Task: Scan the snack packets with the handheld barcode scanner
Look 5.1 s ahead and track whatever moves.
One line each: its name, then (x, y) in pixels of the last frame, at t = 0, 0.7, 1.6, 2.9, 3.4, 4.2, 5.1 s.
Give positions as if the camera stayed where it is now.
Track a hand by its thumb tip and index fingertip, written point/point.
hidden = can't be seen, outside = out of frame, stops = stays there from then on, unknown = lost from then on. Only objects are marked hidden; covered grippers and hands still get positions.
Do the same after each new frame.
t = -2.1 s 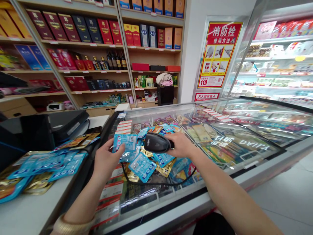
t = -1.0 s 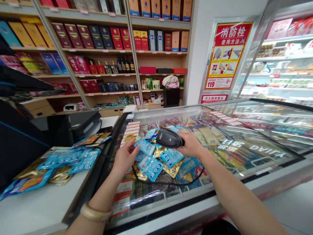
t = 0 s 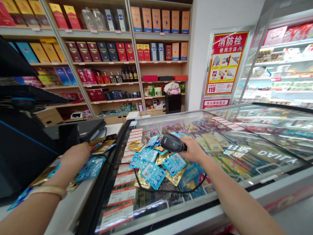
black handheld barcode scanner: (173, 144) (171, 142) (168, 147) (177, 138) (175, 139) (172, 142) (167, 150)
gold snack packet: (97, 142) (140, 134) (145, 138) (153, 151) stops
gold snack packet: (105, 146) (105, 146) (105, 146) (105, 146) (106, 145) (128, 136) (141, 141)
left hand: (92, 142)/(84, 150) (134, 142)/(135, 141) (137, 146)/(140, 143) (112, 145)/(110, 142) (107, 148)/(98, 147) (123, 142)/(124, 139) (135, 147)/(136, 144)
right hand: (177, 152)/(175, 147) (177, 151)/(174, 147) (175, 156)/(172, 151) (180, 147)/(178, 143) (177, 149)/(175, 144) (176, 150)/(174, 146) (174, 159)/(172, 155)

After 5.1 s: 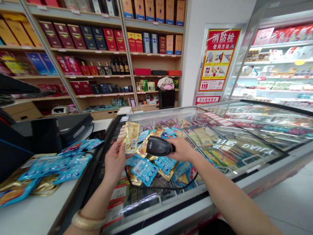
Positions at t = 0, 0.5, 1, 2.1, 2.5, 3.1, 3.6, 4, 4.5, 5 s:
black handheld barcode scanner: (159, 146) (160, 146) (160, 146) (168, 135) (168, 136) (167, 135) (163, 142) (161, 146) stops
gold snack packet: (132, 137) (131, 137) (131, 138) (127, 147) stops
blue snack packet: hidden hidden hidden (84, 145) (82, 146) (115, 134) (126, 143) (127, 146) stops
left hand: (125, 144)/(127, 140) (125, 144)/(127, 140) (125, 144)/(126, 140) (88, 147)/(84, 141) (83, 148)/(74, 152) (110, 137)/(111, 137) (127, 145)/(125, 145) (127, 147)/(127, 146) stops
right hand: (166, 154)/(164, 150) (166, 154)/(165, 151) (166, 154)/(164, 151) (173, 144)/(170, 140) (172, 145)/(169, 139) (170, 145)/(167, 138) (169, 150)/(165, 146) (167, 154)/(164, 149) stops

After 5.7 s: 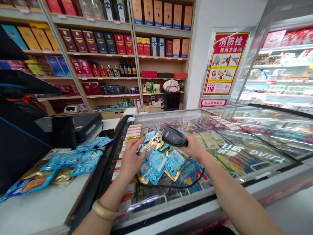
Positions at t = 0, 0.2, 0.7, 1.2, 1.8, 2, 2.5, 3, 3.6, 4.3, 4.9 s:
black handheld barcode scanner: (174, 137) (175, 137) (174, 138) (174, 137) (170, 144) (169, 145) (169, 145) (169, 144) (172, 139) stops
blue snack packet: (103, 141) (103, 141) (107, 141) (130, 133) (140, 143) (143, 144) (145, 146) (145, 146) (153, 154) stops
blue snack packet: hidden hidden hidden (95, 142) (95, 142) (95, 142) (95, 142) (95, 142) (95, 142) (97, 141) (117, 137)
left hand: (145, 149)/(143, 140) (129, 143)/(127, 136) (107, 146)/(106, 144) (125, 137)/(126, 134) (131, 149)/(138, 149) (133, 151)/(140, 151) (134, 152)/(142, 154) (135, 152)/(143, 152) (131, 146)/(134, 138) (100, 142)/(91, 146) (118, 142)/(108, 127)
right hand: (176, 147)/(174, 141) (177, 146)/(175, 141) (177, 146)/(175, 141) (177, 146)/(174, 140) (176, 152)/(172, 147) (175, 153)/(171, 148) (174, 153)/(171, 149) (175, 152)/(172, 147) (176, 148)/(174, 144) (176, 147)/(174, 144) (175, 148)/(172, 142)

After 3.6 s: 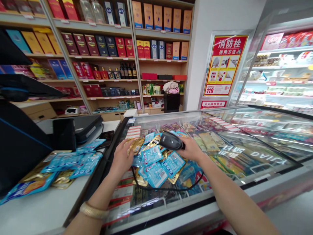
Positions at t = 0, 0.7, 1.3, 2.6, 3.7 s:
black handheld barcode scanner: (171, 141) (172, 141) (171, 140) (166, 148) (170, 142)
blue snack packet: (94, 144) (97, 143) (116, 139) (139, 148) (146, 151)
left hand: (131, 148)/(134, 140) (100, 144)/(91, 147) (117, 143)/(108, 129) (135, 153)/(136, 137) (140, 151)/(137, 137)
right hand: (176, 150)/(173, 146) (175, 149)/(173, 145) (174, 149)/(172, 144) (171, 156)/(170, 152) (174, 151)/(171, 146)

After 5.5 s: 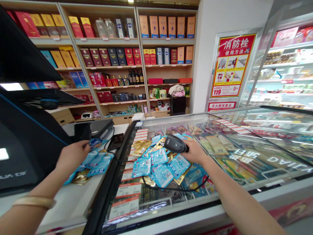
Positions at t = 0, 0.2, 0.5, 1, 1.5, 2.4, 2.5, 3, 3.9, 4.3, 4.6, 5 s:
blue snack packet: (95, 142) (105, 140) (132, 140) (143, 143) (146, 146) (145, 147) (145, 145) (144, 148) stops
blue snack packet: hidden hidden hidden hidden hidden hidden hidden (82, 160) (83, 157) (124, 143) (150, 139) (154, 143)
left hand: (89, 145)/(90, 144) (96, 143)/(100, 141) (130, 142)/(128, 140) (143, 147)/(135, 136) (146, 148)/(138, 138) (142, 148)/(136, 140) (141, 149)/(136, 141) (118, 150)/(112, 141) (88, 156)/(76, 148) (126, 147)/(117, 135) (147, 145)/(145, 132) (150, 149)/(149, 135)

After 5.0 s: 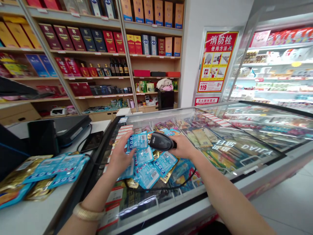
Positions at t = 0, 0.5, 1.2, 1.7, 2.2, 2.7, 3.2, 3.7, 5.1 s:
blue snack packet: (137, 141) (138, 142) (150, 151) stops
blue snack packet: (67, 163) (67, 163) (67, 163) (58, 166) (86, 148) (133, 139) (130, 141) stops
left hand: (134, 148)/(133, 133) (135, 149)/(134, 134) (105, 149)/(94, 139) (76, 167)/(54, 168) (83, 150)/(79, 148) (130, 141)/(127, 138) (127, 143)/(125, 140) stops

